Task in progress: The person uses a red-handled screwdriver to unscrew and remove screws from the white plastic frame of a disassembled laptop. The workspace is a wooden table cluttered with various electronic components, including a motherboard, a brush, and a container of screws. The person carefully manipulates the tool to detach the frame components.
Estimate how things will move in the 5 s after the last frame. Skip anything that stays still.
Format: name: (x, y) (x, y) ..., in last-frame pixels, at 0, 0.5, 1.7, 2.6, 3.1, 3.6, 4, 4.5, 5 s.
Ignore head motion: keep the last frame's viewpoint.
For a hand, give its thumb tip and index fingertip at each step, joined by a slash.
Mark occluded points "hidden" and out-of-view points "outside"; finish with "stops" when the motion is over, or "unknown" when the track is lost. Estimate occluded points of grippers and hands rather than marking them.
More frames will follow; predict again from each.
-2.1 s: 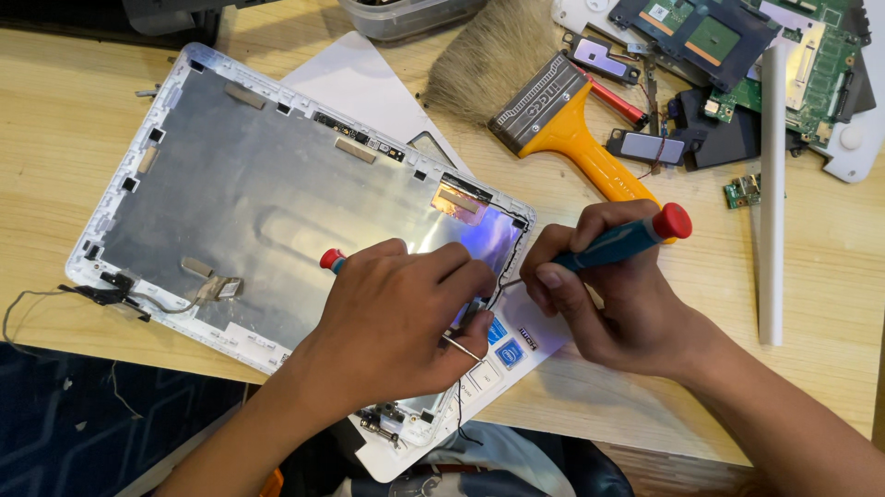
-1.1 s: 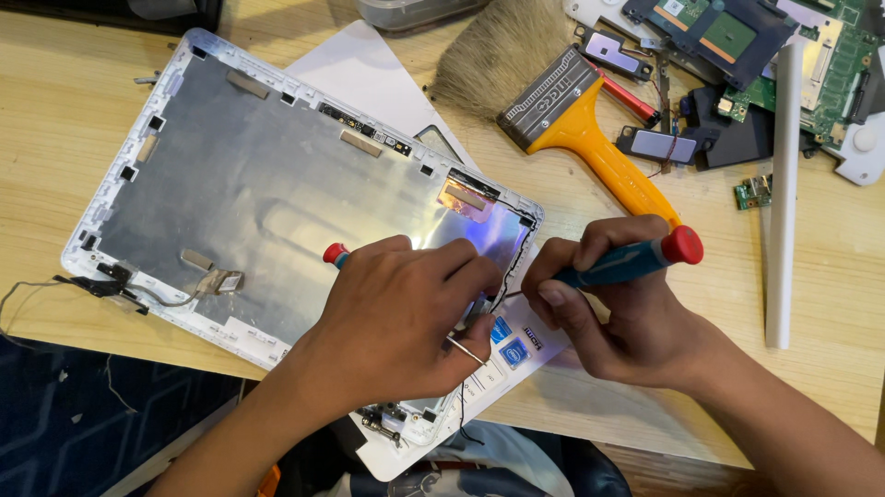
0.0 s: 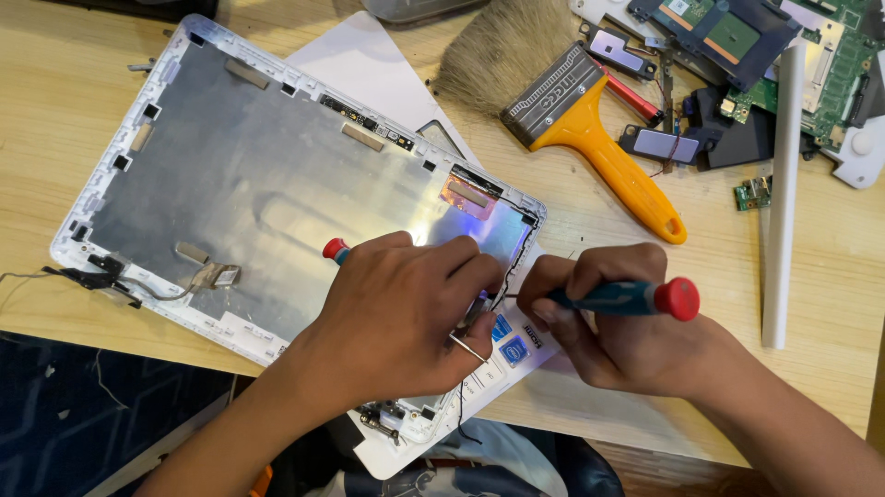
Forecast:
teal screwdriver with red cap: (606, 297) (602, 309) (613, 290) (608, 293) (602, 293) (605, 293) (594, 301) (614, 280) (598, 290)
right hand: (542, 304)/(586, 298) (540, 314)/(581, 307) (550, 305)/(591, 295) (545, 307)/(585, 298) (543, 310)/(578, 298) (542, 309)/(580, 300) (524, 310)/(562, 306) (552, 298)/(592, 290) (536, 305)/(567, 301)

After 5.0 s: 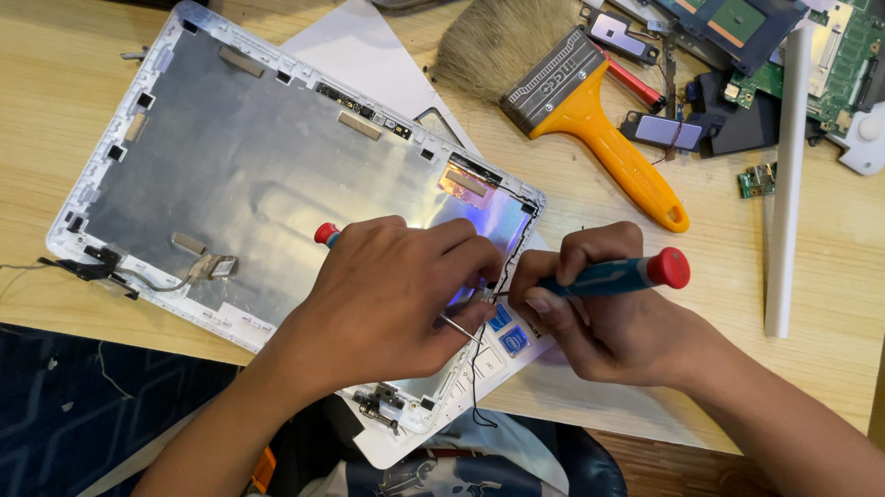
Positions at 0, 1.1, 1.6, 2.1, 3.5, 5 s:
teal screwdriver with red cap: (597, 279) (588, 317) (618, 290) (611, 291) (610, 279) (607, 266)
teal screwdriver with red cap: (396, 286) (396, 288) (396, 288) (396, 287) (407, 281) (408, 410)
left hand: (485, 309)/(485, 276) (478, 312)/(481, 281) (481, 313)/(483, 281) (479, 312)/(486, 280) (481, 314)/(481, 289) (512, 395)/(468, 341)
right hand: (535, 294)/(567, 290) (522, 315)/(558, 317) (550, 310)/(600, 294) (544, 309)/(590, 291) (546, 300)/(583, 288) (549, 294)/(583, 284)

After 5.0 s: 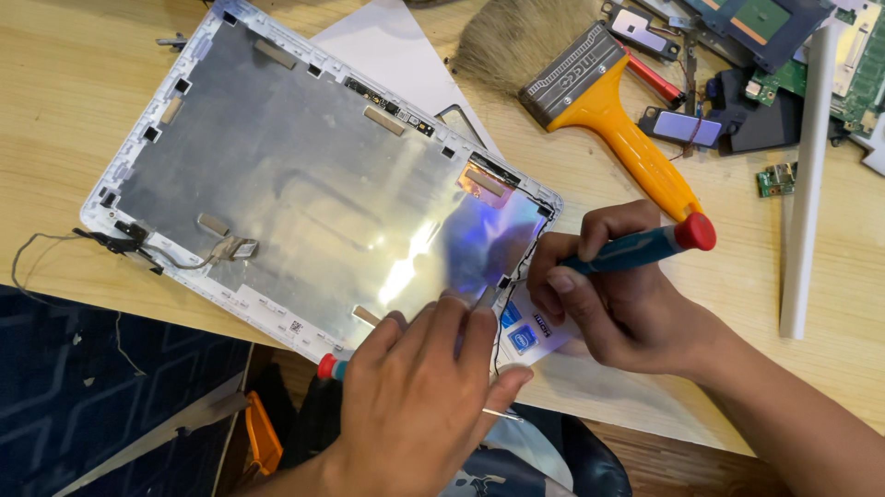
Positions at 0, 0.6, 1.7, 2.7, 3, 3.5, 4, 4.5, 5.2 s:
teal screwdriver with red cap: (619, 253) (618, 251) (616, 283) (616, 293) (615, 298) (586, 369) (620, 287) (609, 286) (596, 353)
teal screwdriver with red cap: (418, 392) (413, 403) (407, 398) (408, 400) (407, 402) (404, 406) (407, 406) (403, 412) (396, 407)
left hand: (521, 382)/(479, 326) (457, 346)/(475, 298) (471, 347)/(494, 312) (467, 349)/(491, 310) (465, 351)/(490, 309) (469, 356)/(488, 315) (465, 362)/(490, 323) (468, 351)/(485, 324) (469, 352)/(478, 329)
right hand: (561, 279)/(595, 269) (562, 277)/(594, 270) (552, 304)/(586, 288) (553, 310)/(587, 295) (550, 309)/(587, 299) (522, 339)/(553, 348) (553, 310)/(587, 297) (545, 310)/(578, 298) (526, 340)/(566, 343)

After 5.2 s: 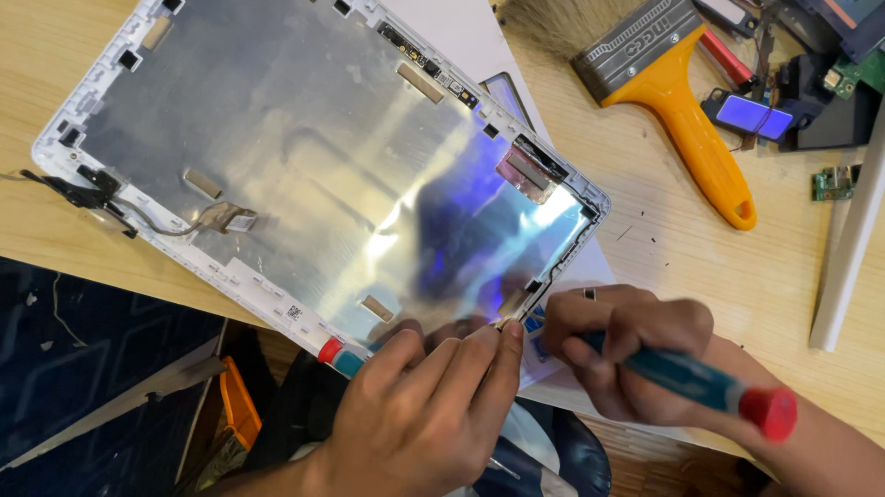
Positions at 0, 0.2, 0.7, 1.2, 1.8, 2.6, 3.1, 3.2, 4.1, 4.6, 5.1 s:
teal screwdriver with red cap: (664, 369) (611, 437) (685, 335) (671, 323) (672, 327) (670, 308) (669, 308) (671, 309) (666, 311) (674, 299) (679, 301)
teal screwdriver with red cap: (420, 410) (412, 414) (415, 418) (414, 409) (427, 362) (430, 348) (429, 337) (432, 333) (426, 325) (427, 319) (427, 314)
left hand: (506, 353)/(516, 327) (510, 350)/(506, 322) (500, 348)/(494, 363) (472, 341)/(502, 314) (516, 278)/(498, 325) (481, 309)/(496, 329) (497, 286)/(505, 312) (507, 280)/(498, 316) (486, 320)/(545, 261) (500, 315)/(518, 300) (511, 314)/(550, 249)
right hand: (579, 346)/(624, 353) (543, 372)/(585, 378) (598, 335)/(651, 327) (586, 326)/(640, 317) (588, 330)/(631, 323) (586, 320)/(631, 310) (583, 322)/(628, 313) (585, 323)/(628, 312) (583, 322)/(626, 315) (594, 317)/(631, 305) (599, 320)/(638, 308)

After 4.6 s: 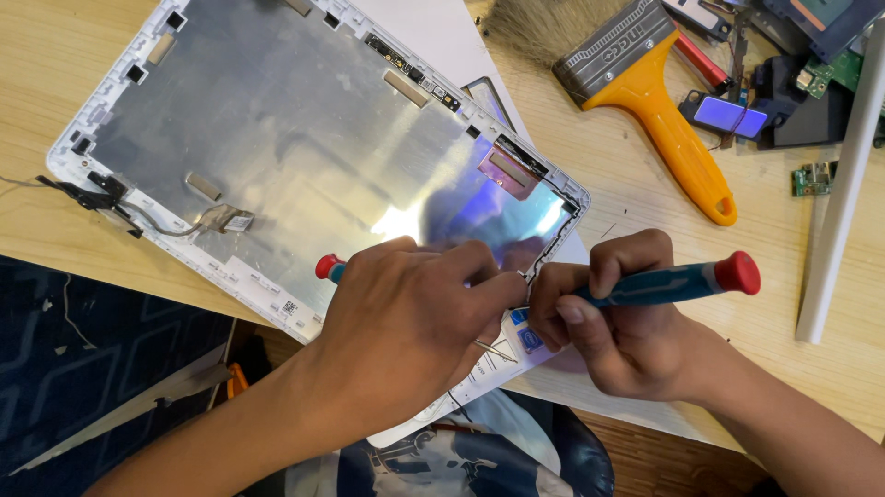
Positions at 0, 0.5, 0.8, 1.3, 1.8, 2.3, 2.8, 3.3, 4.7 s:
teal screwdriver with red cap: (647, 287) (651, 289) (649, 292) (646, 305) (643, 301) (705, 243) (830, 196) (810, 192) (777, 199)
teal screwdriver with red cap: (418, 312) (417, 307) (422, 302) (421, 304) (415, 334) (413, 363) (413, 361) (410, 359) (402, 369)
left hand: (488, 308)/(504, 293) (497, 306)/(533, 244) (491, 308)/(514, 270) (486, 312)/(501, 279) (496, 309)/(515, 273) (439, 346)/(471, 351) (468, 348)/(475, 345) (496, 350)/(481, 342) (491, 353)/(476, 349)
right hand: (573, 306)/(608, 294) (578, 309)/(614, 297) (573, 309)/(611, 299) (568, 313)/(611, 307) (565, 315)/(606, 305) (634, 265)/(663, 257) (745, 198)/(765, 201) (722, 196)/(752, 199) (691, 205)/(727, 206)

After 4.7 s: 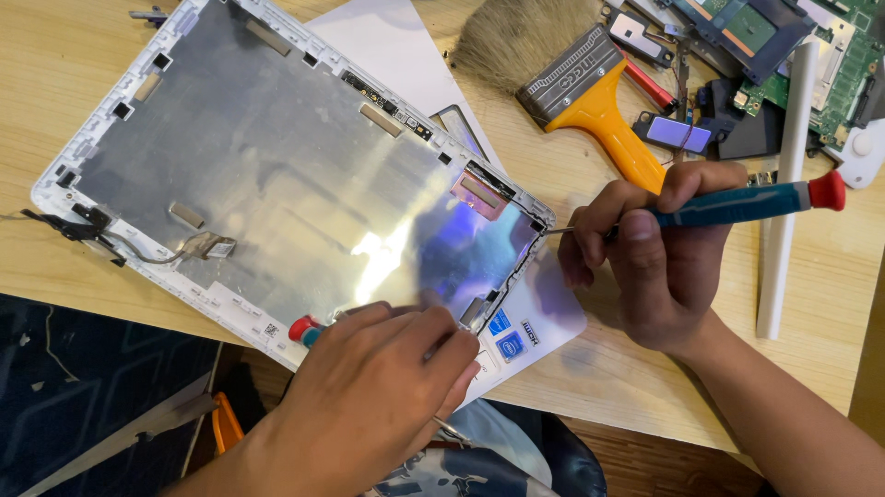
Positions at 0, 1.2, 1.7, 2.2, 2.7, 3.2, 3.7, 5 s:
teal screwdriver with red cap: (705, 211) (594, 325) (598, 324) (599, 292) (597, 306) (593, 325) (595, 318) (603, 311)
teal screwdriver with red cap: (383, 385) (367, 437) (366, 430) (391, 374) (394, 356) (404, 342) (395, 324) (405, 327)
left hand: (468, 366)/(454, 362) (449, 367)/(457, 362) (459, 372)/(449, 365) (451, 354)/(456, 337) (448, 337)/(489, 272) (438, 311)/(465, 324) (469, 326)/(479, 300) (470, 329)/(463, 316)
right hand: (634, 219)/(666, 218) (531, 342)/(561, 329) (534, 337)/(565, 325) (537, 317)/(564, 301) (530, 325)/(562, 313) (529, 336)/(560, 325) (526, 334)/(558, 324) (532, 328)/(567, 315)

